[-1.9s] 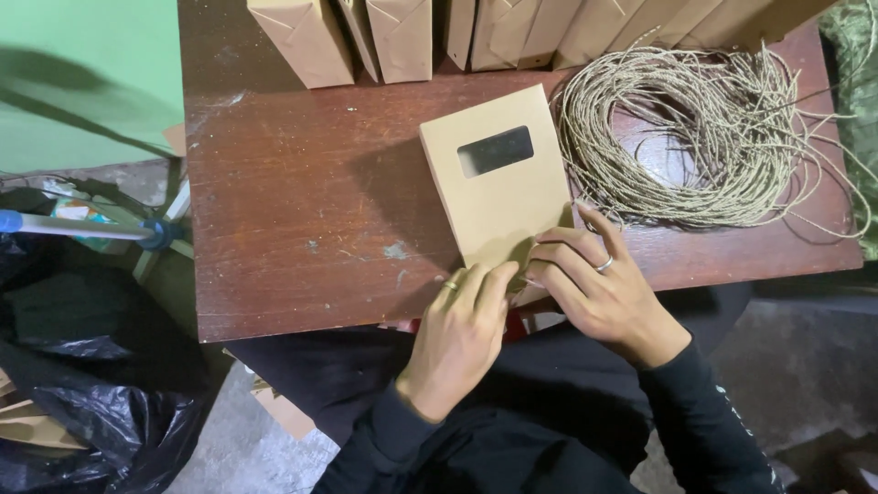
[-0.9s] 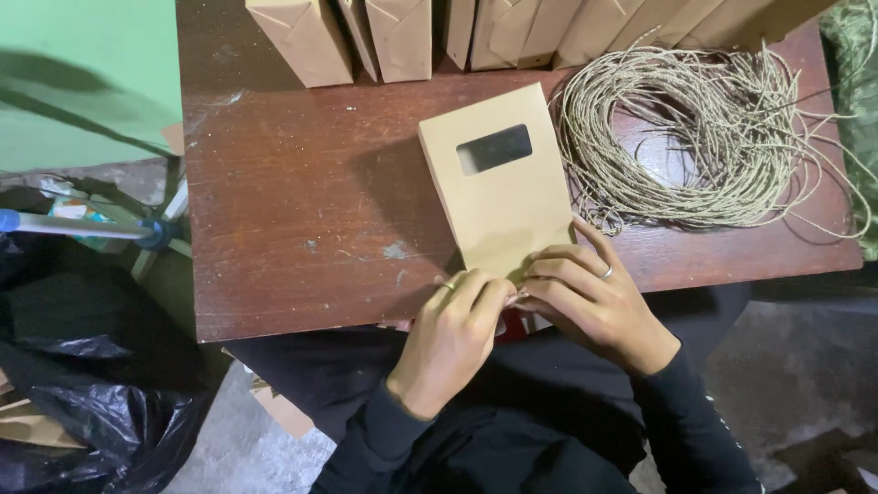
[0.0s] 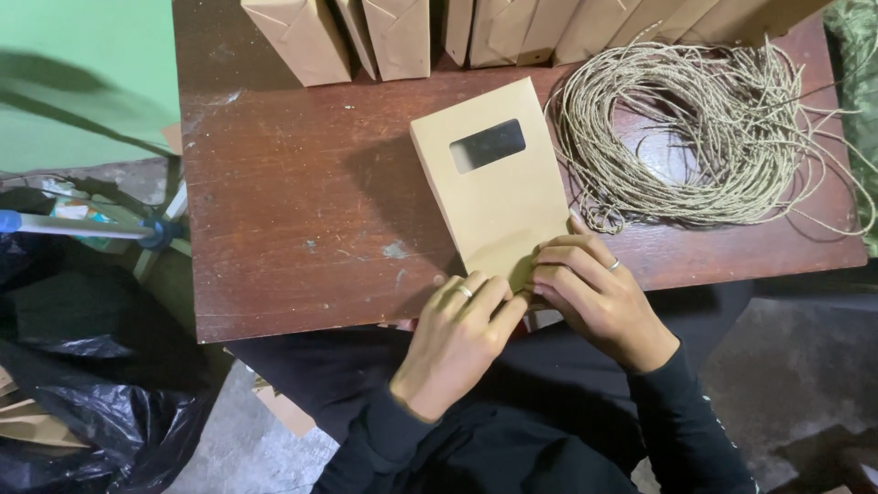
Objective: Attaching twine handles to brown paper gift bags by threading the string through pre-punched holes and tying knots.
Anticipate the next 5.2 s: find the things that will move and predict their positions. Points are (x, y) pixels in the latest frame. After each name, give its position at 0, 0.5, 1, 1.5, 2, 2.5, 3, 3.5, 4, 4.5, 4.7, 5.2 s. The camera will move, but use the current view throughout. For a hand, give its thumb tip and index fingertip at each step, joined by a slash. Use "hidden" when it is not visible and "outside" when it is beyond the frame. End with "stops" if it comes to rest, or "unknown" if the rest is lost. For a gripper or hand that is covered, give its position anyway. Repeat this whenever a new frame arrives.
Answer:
brown paper gift bag with twine handle: (494, 187) (493, 188) (494, 187) (494, 187) (491, 189) (485, 193) (485, 198) (495, 202) (499, 209) stops
left hand: (514, 300)/(518, 306) (501, 288)/(509, 291) (500, 295)/(507, 284) (503, 292)/(509, 290) (499, 284)/(508, 307) (506, 283)/(510, 302) (505, 291)/(509, 305) (499, 296)/(505, 311) (493, 304)/(504, 324) (486, 306)/(494, 327) (488, 307)/(494, 326) (501, 307)/(501, 331)
right hand: (532, 280)/(531, 275) (535, 280)/(533, 275) (539, 297)/(537, 282) (539, 288)/(537, 278) (540, 285)/(544, 280) (547, 277)/(539, 272) (550, 275)/(540, 274) (539, 286)/(533, 276) (536, 299)/(542, 294) (543, 302)/(541, 292) (548, 299)/(528, 288) (536, 295)/(541, 300)

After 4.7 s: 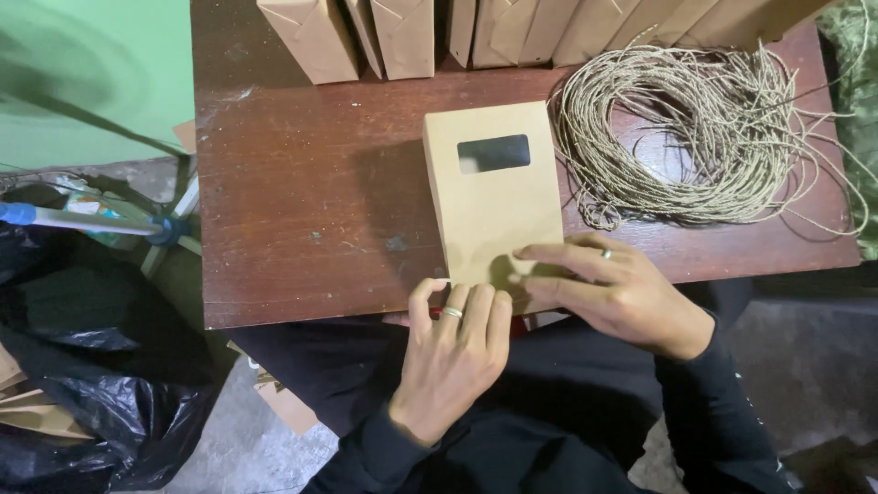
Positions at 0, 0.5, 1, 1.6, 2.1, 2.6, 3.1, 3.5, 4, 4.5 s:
brown paper gift bag with twine handle: (497, 203) (501, 208) (513, 208) (510, 239) (511, 334) (568, 314) outside (137, 248) (222, 287) (233, 285)
left hand: (485, 295)/(491, 314) (498, 295)/(497, 318) (496, 307)/(490, 308) (509, 349)/(500, 360) (469, 405)/(476, 396) (502, 400)/(459, 295) (53, 296)/(3, 285) (146, 282)/(163, 286) (227, 306)/(233, 325) (254, 334)/(252, 335)
right hand: (544, 290)/(524, 279) (533, 286)/(537, 290) (547, 285)/(540, 288) (523, 304)/(516, 303) (617, 427)/(555, 346) (620, 306)/(611, 272) (577, 245)/(584, 193) (592, 232)/(588, 227) (557, 234)/(555, 237) (549, 233)/(549, 238)

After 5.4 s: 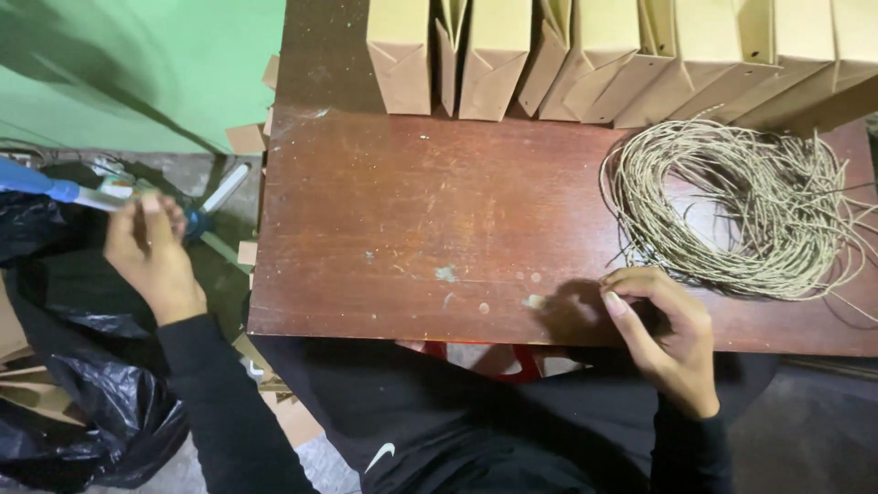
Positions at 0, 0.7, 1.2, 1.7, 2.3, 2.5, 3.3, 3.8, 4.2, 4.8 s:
brown paper gift bag with window: (401, 52) (401, 52) (307, 78) (457, 182) (576, 220) (579, 217) (623, 217) stops
piece of twine: hidden hidden hidden hidden (717, 238) (773, 252) (650, 354) (681, 349) (637, 364) (671, 324)
left hand: (157, 196)/(164, 198) (442, 97)/(397, 47) (366, 199)/(292, 177) (459, 271)/(426, 225) (522, 289)/(490, 238) (523, 290)/(485, 239) (591, 416)/(590, 415) (480, 348)/(486, 354) (500, 346)/(480, 338) (572, 340)/(553, 340)
right hand: (612, 296)/(608, 303) (608, 302)/(603, 304) (609, 303)/(605, 304) (641, 298)/(637, 303) (713, 241)/(723, 246) (787, 256)/(772, 264) (662, 401)/(650, 393) (797, 318)/(780, 324) (642, 362)/(636, 371) (635, 377)/(670, 376)

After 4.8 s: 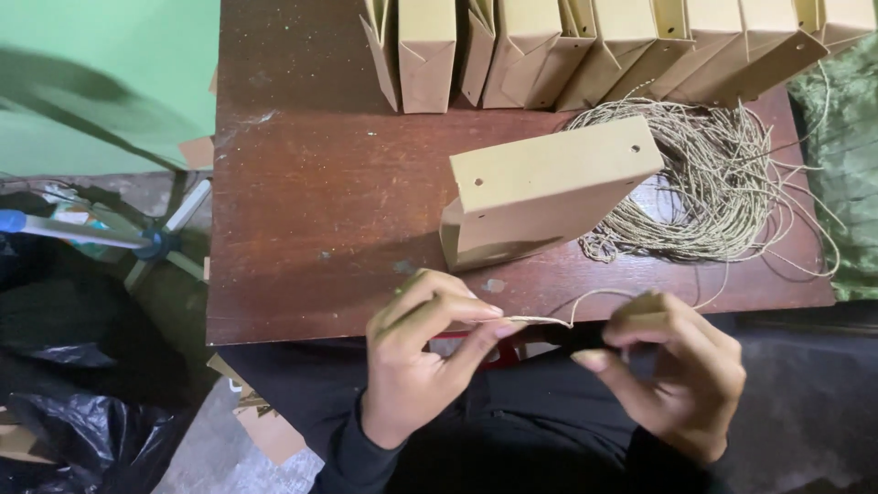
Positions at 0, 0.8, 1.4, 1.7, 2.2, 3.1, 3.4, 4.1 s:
brown paper gift bag with window: (546, 195) (546, 195) (540, 196) (554, 201) (570, 221) (579, 243) (575, 244) (572, 241)
piece of twine: (604, 292) (577, 326) (576, 273) (579, 278) (546, 275) (533, 294) (518, 292) (516, 280)
left hand: (511, 317)/(494, 319) (529, 336)/(515, 332) (501, 249)/(463, 215) (488, 232)/(474, 231) (508, 272)/(494, 263) (458, 266)/(464, 246) (466, 261)/(462, 261) (378, 223)/(395, 227)
right hand: (579, 347)/(610, 342) (542, 327)/(539, 321) (562, 250)/(566, 261) (552, 249)/(557, 259) (534, 264)/(543, 259) (532, 284)/(548, 272) (514, 301)/(544, 283) (525, 297)/(544, 285)

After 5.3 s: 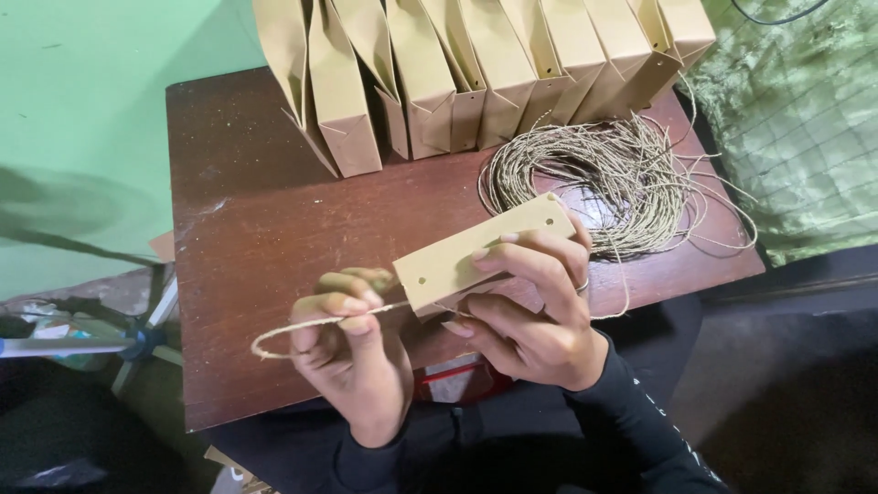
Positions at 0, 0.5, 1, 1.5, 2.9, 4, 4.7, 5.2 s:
brown paper gift bag with window: (480, 261) (487, 264) (481, 269) (492, 278) (379, 288) (457, 298) (462, 300) (464, 302)
piece of twine: (377, 310) (403, 318) (449, 312) (458, 301) (456, 307) (462, 318) (470, 326) (482, 331)
left hand: (370, 309)/(363, 317) (447, 325)/(432, 276) (439, 311)/(420, 284) (445, 306)/(450, 286) (289, 301)/(284, 312) (404, 312)/(406, 298) (417, 329)/(414, 307) (420, 340)/(417, 324)
right hand: (457, 322)/(468, 308) (471, 347)/(473, 318) (555, 270)/(542, 238) (551, 262)/(536, 247) (729, 306)/(695, 307) (554, 292)/(572, 301) (540, 296)/(562, 307) (550, 297)/(567, 310)

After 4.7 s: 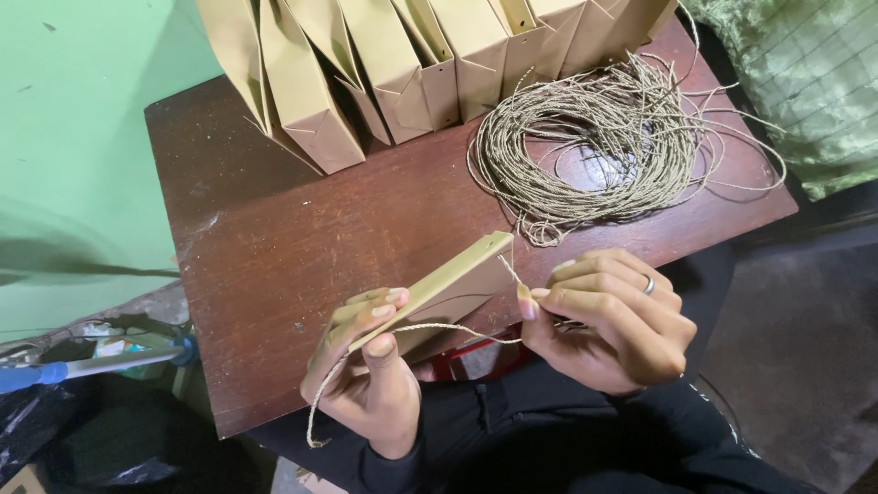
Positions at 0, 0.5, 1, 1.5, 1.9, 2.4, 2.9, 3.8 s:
brown paper gift bag with window: (436, 299) (439, 301) (448, 314) (466, 325) (468, 321) (477, 327) (474, 327) (434, 310)
piece of twine: (446, 327) (459, 331) (502, 349) (547, 363) (647, 375) (619, 398) (619, 394) (639, 394)
left hand: (388, 338)/(389, 312) (394, 348)/(395, 328) (437, 402)/(427, 372) (508, 410)/(472, 393) (516, 400)/(496, 396) (499, 406)/(473, 390) (495, 408)/(470, 395) (480, 374)/(500, 356)
right hand: (517, 286)/(542, 295) (527, 287)/(549, 297) (539, 294)/(558, 302) (553, 315)/(566, 301) (568, 314)/(576, 300) (548, 305)/(563, 299) (556, 308)/(558, 299) (570, 328)/(543, 306)

